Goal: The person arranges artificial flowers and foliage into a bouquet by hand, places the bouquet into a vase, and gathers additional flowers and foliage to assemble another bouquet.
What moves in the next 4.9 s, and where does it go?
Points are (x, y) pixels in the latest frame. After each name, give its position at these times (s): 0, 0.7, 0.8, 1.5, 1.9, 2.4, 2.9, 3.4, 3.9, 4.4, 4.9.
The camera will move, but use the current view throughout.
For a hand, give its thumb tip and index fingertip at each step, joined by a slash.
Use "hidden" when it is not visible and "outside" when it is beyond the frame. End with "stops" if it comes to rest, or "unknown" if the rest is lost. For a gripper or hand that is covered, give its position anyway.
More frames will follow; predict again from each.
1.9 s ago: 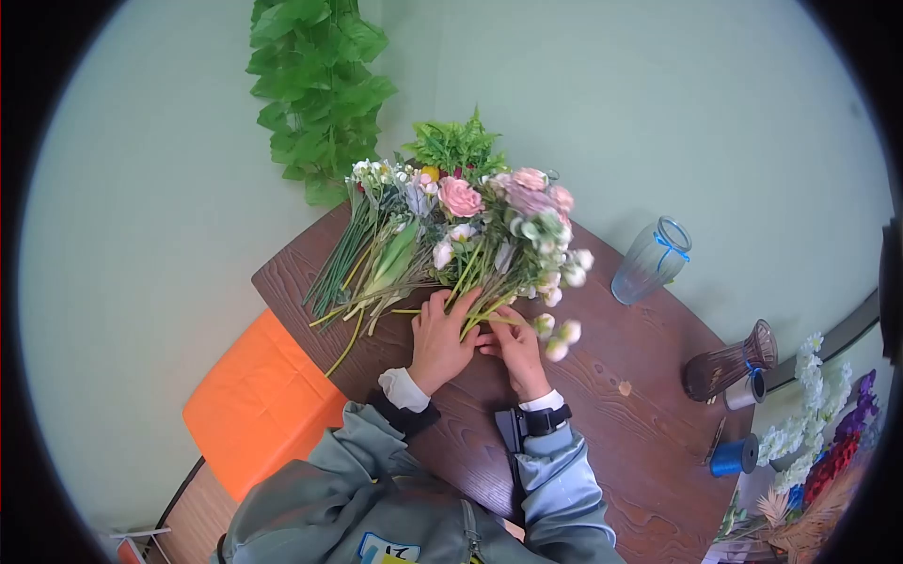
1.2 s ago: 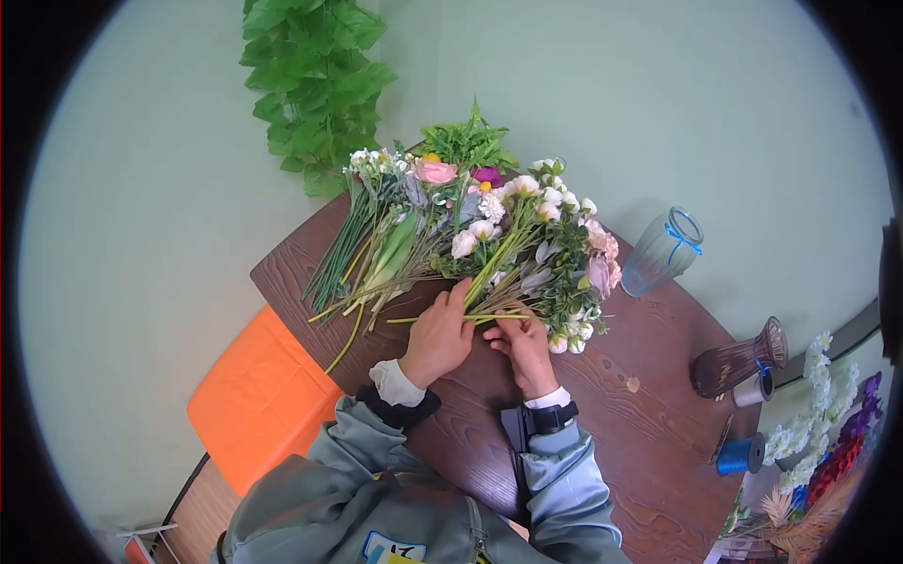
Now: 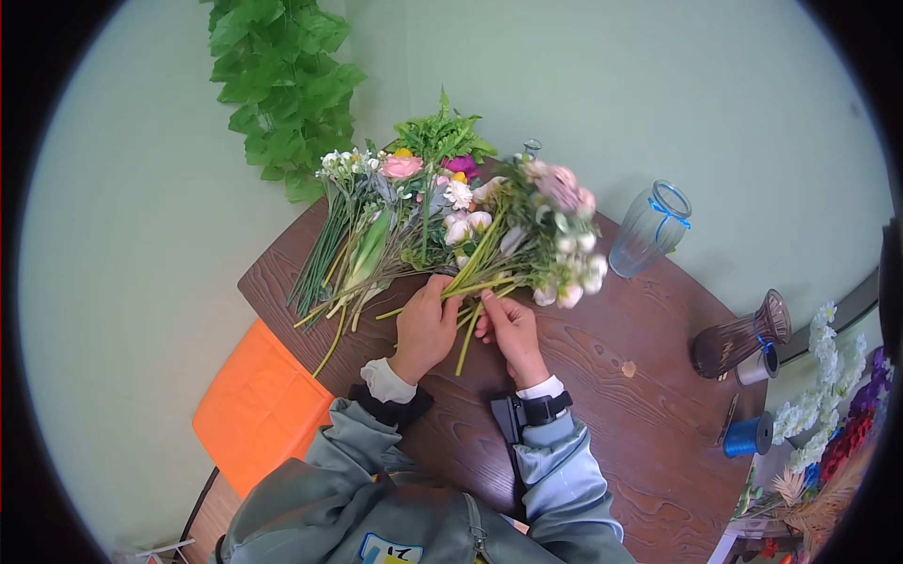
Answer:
pink and lilac rose bouquet: (547, 219) (543, 216) (556, 227) (516, 202) (528, 207) (527, 193) (540, 209) (559, 213) (559, 220) (567, 213) (570, 220)
white peony bud bunch: (497, 219) (499, 214) (507, 215) (484, 202) (462, 181) (453, 181) (424, 163) (445, 173) (441, 184) (457, 194) (457, 194)
left hand: (455, 297)/(450, 288) (465, 299)/(465, 298) (470, 303)/(468, 298) (456, 282)/(461, 286) (443, 275)/(446, 283) (451, 273)/(447, 289) (427, 256)/(423, 282) (427, 269)/(425, 281) (432, 290)/(412, 266) (452, 281)/(446, 257) (501, 287)/(503, 284)
right hand: (487, 293)/(480, 315) (500, 288)/(498, 291) (490, 295)/(489, 294) (502, 291)/(508, 278) (503, 290)/(509, 280) (503, 293)/(538, 265) (516, 290)/(560, 272) (521, 290)/(571, 275) (508, 296)/(560, 282) (515, 292)/(553, 281) (504, 293)/(531, 281)

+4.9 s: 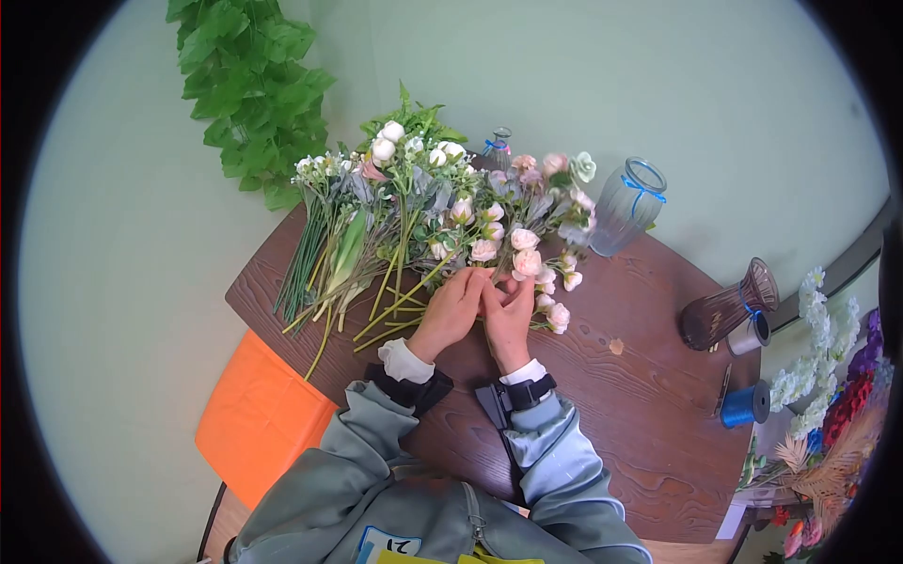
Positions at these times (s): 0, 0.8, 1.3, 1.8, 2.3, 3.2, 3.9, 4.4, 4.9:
pink and lilac rose bouquet: (543, 204) (540, 169) (658, 248) (597, 249) (570, 249) (572, 260) (571, 268) (565, 274) (574, 285)
left hand: (480, 276)/(482, 272) (502, 270)/(509, 267) (570, 320)/(575, 330) (544, 283)/(557, 278) (546, 292)/(553, 281) (536, 290)/(545, 279) (535, 298)/(547, 288) (553, 311)/(560, 286) (548, 330)/(540, 333)
right hand: (484, 281)/(509, 267) (526, 292)/(528, 277) (605, 303)/(602, 277) (564, 310)/(557, 294) (555, 309)/(549, 312) (549, 321)/(555, 315) (542, 331)/(549, 327) (565, 307)/(562, 317) (589, 308)/(582, 307)

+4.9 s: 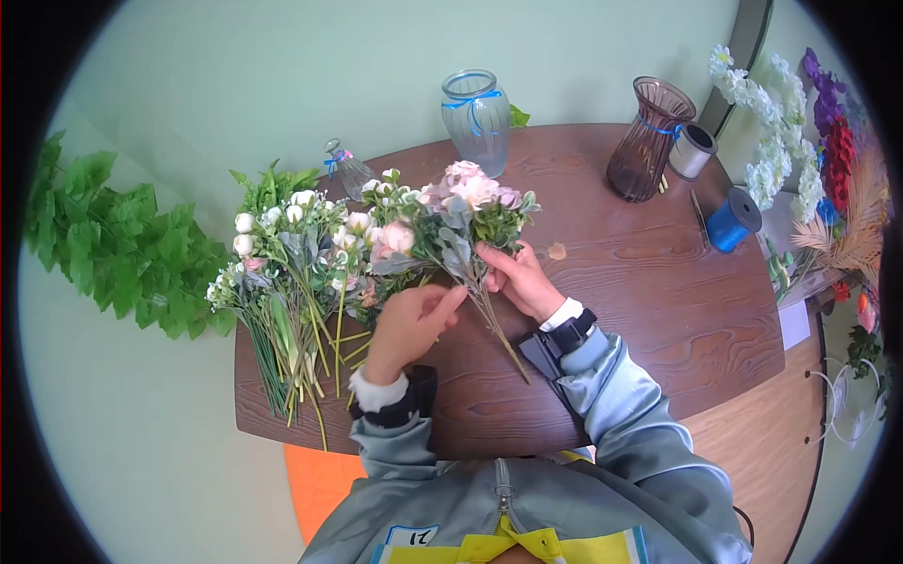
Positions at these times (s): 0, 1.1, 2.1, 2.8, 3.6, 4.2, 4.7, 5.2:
pink and lilac rose bouquet: (454, 237) (446, 260) (445, 264) (444, 265) (435, 264) (437, 268) (428, 273) (439, 288)
left hand: (457, 293)/(457, 298) (423, 259)/(413, 224) (433, 265)/(418, 227) (429, 290)/(413, 229) (424, 280)/(397, 235) (418, 261)/(382, 229) (418, 265)/(385, 218) (390, 247)/(397, 234)
right hand: (481, 247)/(478, 249) (462, 278)/(460, 281) (462, 289)/(461, 283) (464, 287)/(460, 279) (463, 289)/(457, 282) (464, 305)/(456, 290) (450, 310)/(459, 294) (458, 329)/(449, 302)

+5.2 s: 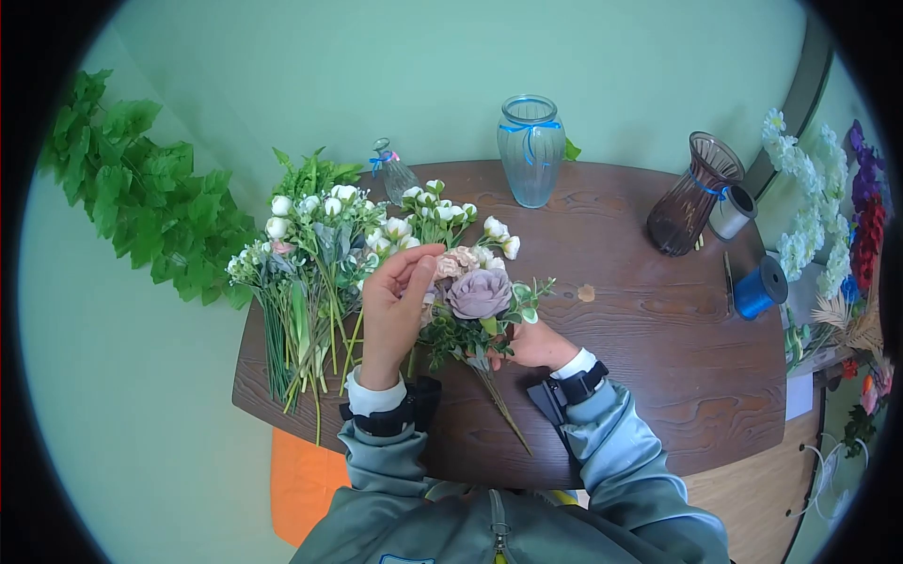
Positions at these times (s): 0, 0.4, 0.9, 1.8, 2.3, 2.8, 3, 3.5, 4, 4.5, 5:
pink and lilac rose bouquet: (468, 310) (466, 302) (471, 296) (478, 292) (476, 298) (472, 299) (471, 299) (465, 301) (469, 289) (460, 296) (442, 296)
left hand: (428, 262)/(437, 249) (440, 279)/(430, 251) (441, 299)/(431, 252) (448, 302)/(431, 255) (440, 299)/(425, 256) (456, 316)/(452, 261) (456, 318)/(461, 269) (463, 296)/(454, 277) (483, 313)/(470, 280) (463, 295)/(455, 269) (419, 291)/(419, 279)
right hand: (479, 353)/(474, 325) (477, 347)/(472, 316) (481, 338)/(477, 301) (483, 335)/(481, 324) (481, 340)/(477, 300) (474, 334)/(478, 316) (470, 336)/(477, 325) (467, 342)/(466, 327) (484, 319)/(483, 295) (469, 338)/(464, 310) (466, 341)/(459, 359)

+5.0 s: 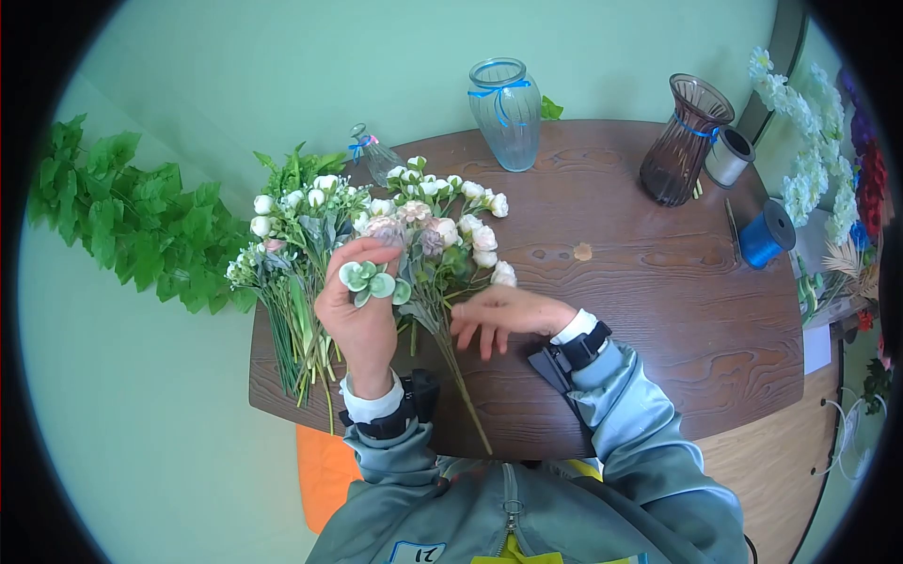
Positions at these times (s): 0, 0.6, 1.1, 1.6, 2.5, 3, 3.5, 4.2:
pink and lilac rose bouquet: (420, 268) (448, 222) (449, 225) (426, 241) stops
left hand: (397, 266)/(394, 254) (376, 263)/(318, 237) (406, 244)/(356, 197) (374, 232)/(356, 202) (391, 257)/(377, 203) (393, 252)/(382, 210) (398, 241)/(388, 219) (392, 249)/(385, 229)
right hand: (457, 312)/(456, 332) (457, 315)/(449, 308) (455, 314)/(452, 304) (454, 327)/(478, 319) (452, 328)/(472, 322) (454, 333)/(455, 326) stops

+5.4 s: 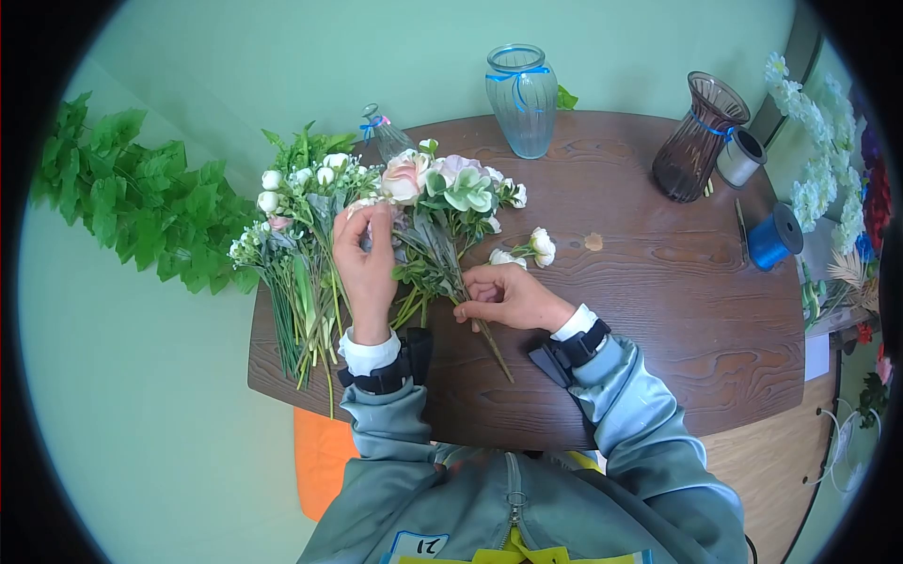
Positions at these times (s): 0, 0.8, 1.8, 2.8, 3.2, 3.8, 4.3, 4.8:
pink and lilac rose bouquet: (437, 223) (438, 223) (440, 217) (453, 201) (458, 221) (468, 219) (471, 219) (457, 210)
left hand: (383, 213)/(385, 211) (398, 235)/(390, 202) (414, 211)/(406, 205) (453, 223)/(428, 206) (434, 224)/(425, 208) (443, 230)/(442, 210) (462, 250)/(459, 223) (406, 246)/(406, 210)
right hand: (462, 313)/(469, 306) (462, 313)/(468, 307) (461, 312)/(472, 312) (461, 295)/(464, 291) (469, 310)/(458, 307) (462, 293)/(458, 276) (465, 303)/(453, 285) (475, 280)/(467, 256)

